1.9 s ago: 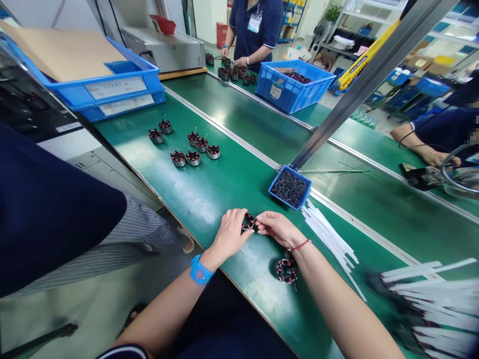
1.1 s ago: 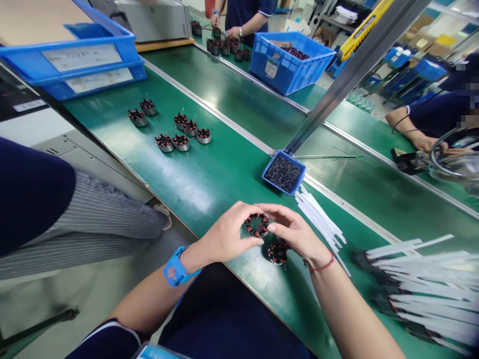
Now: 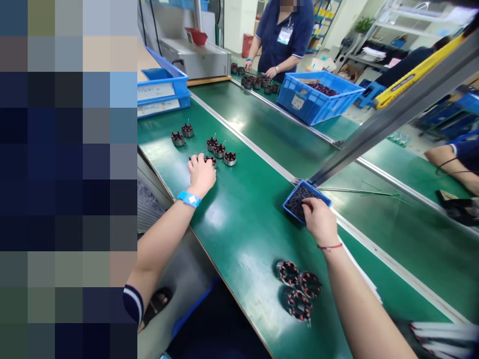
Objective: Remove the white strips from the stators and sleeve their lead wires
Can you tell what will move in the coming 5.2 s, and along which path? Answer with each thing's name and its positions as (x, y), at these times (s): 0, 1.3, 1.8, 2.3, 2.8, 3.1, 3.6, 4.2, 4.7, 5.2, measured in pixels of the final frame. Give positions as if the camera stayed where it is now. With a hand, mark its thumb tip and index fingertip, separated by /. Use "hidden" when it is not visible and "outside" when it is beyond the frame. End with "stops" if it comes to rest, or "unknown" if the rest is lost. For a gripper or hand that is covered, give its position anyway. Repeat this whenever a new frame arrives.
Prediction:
copper-wound stator: (209, 162) (244, 213) (246, 214) (249, 215) (246, 218) (249, 224) (262, 240) (264, 246) (271, 247) (274, 258)
left hand: (215, 169)/(214, 163) (253, 214)/(254, 217) (252, 215)/(254, 217) (252, 214)/(254, 216) (248, 223)/(247, 209) (254, 231)/(253, 215) (268, 256)/(271, 230) (268, 263)/(274, 240) (276, 260)/(276, 239) (219, 182)/(214, 170)
right hand: (306, 205)/(303, 202) (261, 207)/(264, 204) (260, 211)/(259, 208) (257, 214)/(255, 216) (253, 213)/(253, 217) (258, 224)/(254, 223) (271, 248)/(268, 231) (270, 248)/(273, 242) (295, 222)/(293, 214) (308, 204)/(306, 205)

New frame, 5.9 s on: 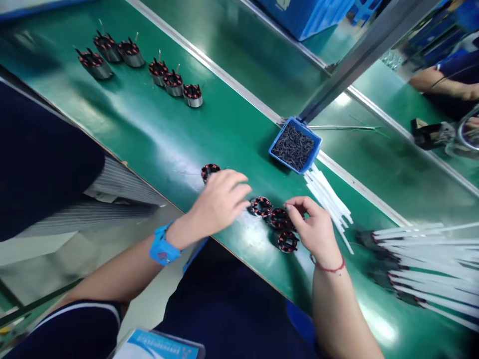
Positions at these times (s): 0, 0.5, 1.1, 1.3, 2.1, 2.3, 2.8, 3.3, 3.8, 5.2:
copper-wound stator: (210, 174) (210, 174) (210, 174) (210, 174) (211, 196) (211, 211) (220, 207) (224, 206) (227, 207) (224, 233)
small black sleeve: hidden hidden hidden hidden (240, 228) (228, 213) (229, 208) (231, 212) (233, 212) (228, 229)
left hand: (248, 201)/(249, 192) (268, 216)/(273, 210) (269, 217)/(275, 214) (265, 214)/(274, 201) (216, 207)/(215, 202) (213, 226)/(215, 218) (220, 211)/(229, 205) (228, 211)/(233, 207) (226, 207)/(236, 211) (221, 251)/(224, 223)
right hand: (288, 207)/(286, 207) (286, 213)/(281, 211) (289, 214)/(283, 213) (291, 214)/(286, 212) (249, 227)/(245, 225) (235, 213)/(234, 214) (238, 205)/(239, 207) (241, 211)/(242, 212) (237, 215)/(236, 211) (235, 234)/(224, 229)

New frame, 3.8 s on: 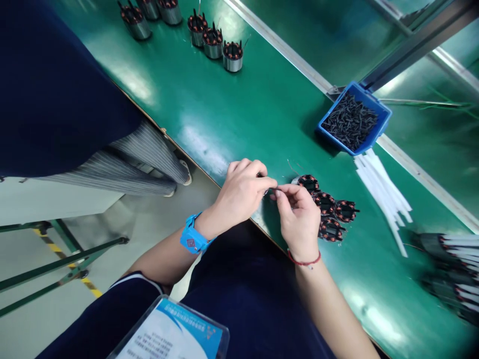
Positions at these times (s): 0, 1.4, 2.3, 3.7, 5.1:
copper-wound stator: (262, 185) (261, 211) (264, 203) (276, 205) (276, 205)
copper-wound stator: (233, 57) (233, 57) (233, 57) (237, 160) (243, 162)
small black sleeve: (273, 189) (274, 205) hidden hidden hidden
small black sleeve: hidden hidden hidden (266, 160) (255, 156)
left hand: (266, 183)/(275, 189) (262, 228)/(266, 199) (266, 214)/(273, 194) (250, 162)/(249, 152) (251, 156)/(254, 161)
right hand: (278, 193)/(277, 189) (278, 212)/(272, 203) (354, 150)/(352, 127) (272, 161)/(268, 162) (260, 157)/(256, 159)

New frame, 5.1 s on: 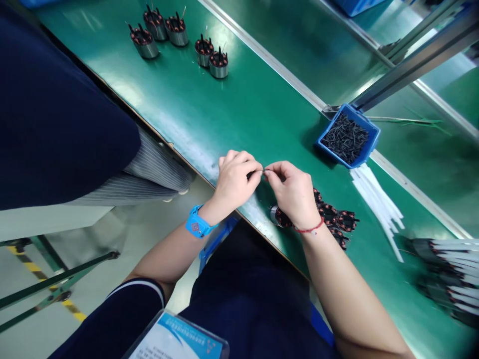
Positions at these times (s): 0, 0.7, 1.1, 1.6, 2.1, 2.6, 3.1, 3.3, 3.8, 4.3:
copper-wound stator: (250, 175) (246, 178) (250, 184) (262, 190) (276, 196) stops
copper-wound stator: (219, 65) (219, 65) (219, 65) (219, 65) (219, 65) (239, 114) (252, 151) stops
left hand: (260, 170)/(261, 174) (249, 189)/(247, 166) (259, 194)/(256, 175) (266, 200)/(268, 181) (240, 96)/(237, 71) (245, 119)/(243, 120) (263, 146)/(263, 150) (264, 149)/(263, 154) stops
right hand: (269, 172)/(264, 173) (256, 173)/(260, 177) (271, 191)/(257, 178) (328, 160)/(324, 135) (346, 132)/(340, 135) (323, 129)/(314, 132) (277, 144)/(273, 138) (274, 138)/(276, 139) (273, 140)/(277, 141) (270, 147)/(267, 148)

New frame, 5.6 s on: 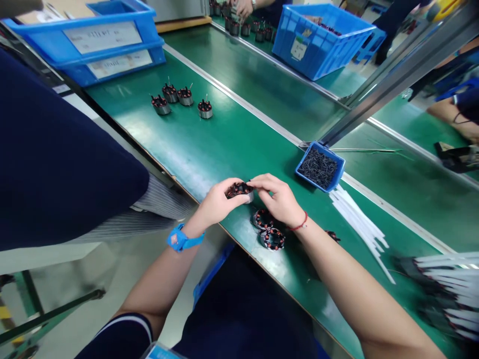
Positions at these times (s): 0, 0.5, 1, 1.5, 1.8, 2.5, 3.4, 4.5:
copper-wound stator: (239, 191) (254, 198) (263, 200) stops
copper-wound stator: (205, 109) (205, 109) (203, 106) (248, 166) (253, 173) (254, 175) (251, 173) (240, 188)
left hand: (248, 197)/(247, 186) (257, 207)/(260, 189) (219, 115)/(210, 102) (262, 168)/(250, 169) (262, 168)/(262, 172) (263, 169)/(262, 174) (257, 173)/(254, 163) (246, 197)/(249, 180)
right hand: (261, 188)/(246, 187) (309, 164)/(305, 153) (319, 163)/(314, 164) (272, 159)/(274, 160) (272, 162)/(273, 162) (268, 161)/(270, 164) (268, 161)/(261, 168) (289, 208)/(283, 179)

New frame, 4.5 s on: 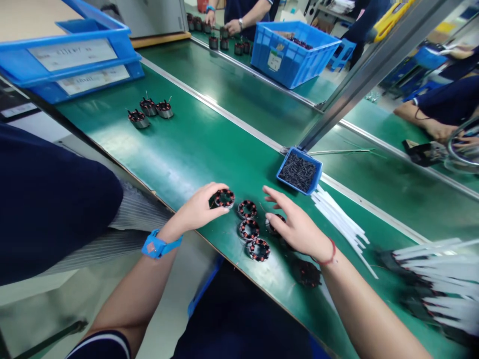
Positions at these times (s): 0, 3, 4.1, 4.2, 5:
copper-wound stator: (138, 120) (161, 130) (273, 218) stops
copper-wound stator: (148, 107) (175, 124) (293, 221) stops
copper-wound stator: (165, 110) (189, 131) (333, 272) (345, 281) (350, 279)
small black sleeve: hidden hidden (356, 246) (373, 270) (373, 300)
left hand: (228, 208)/(231, 190) (197, 136)/(189, 130) (338, 281)/(330, 258) (352, 288)/(338, 267) (359, 289)/(354, 294)
right hand: (269, 217)/(261, 189) (311, 200)/(308, 192) (363, 244)/(360, 243) (380, 271)/(375, 269) (388, 304)/(381, 302)

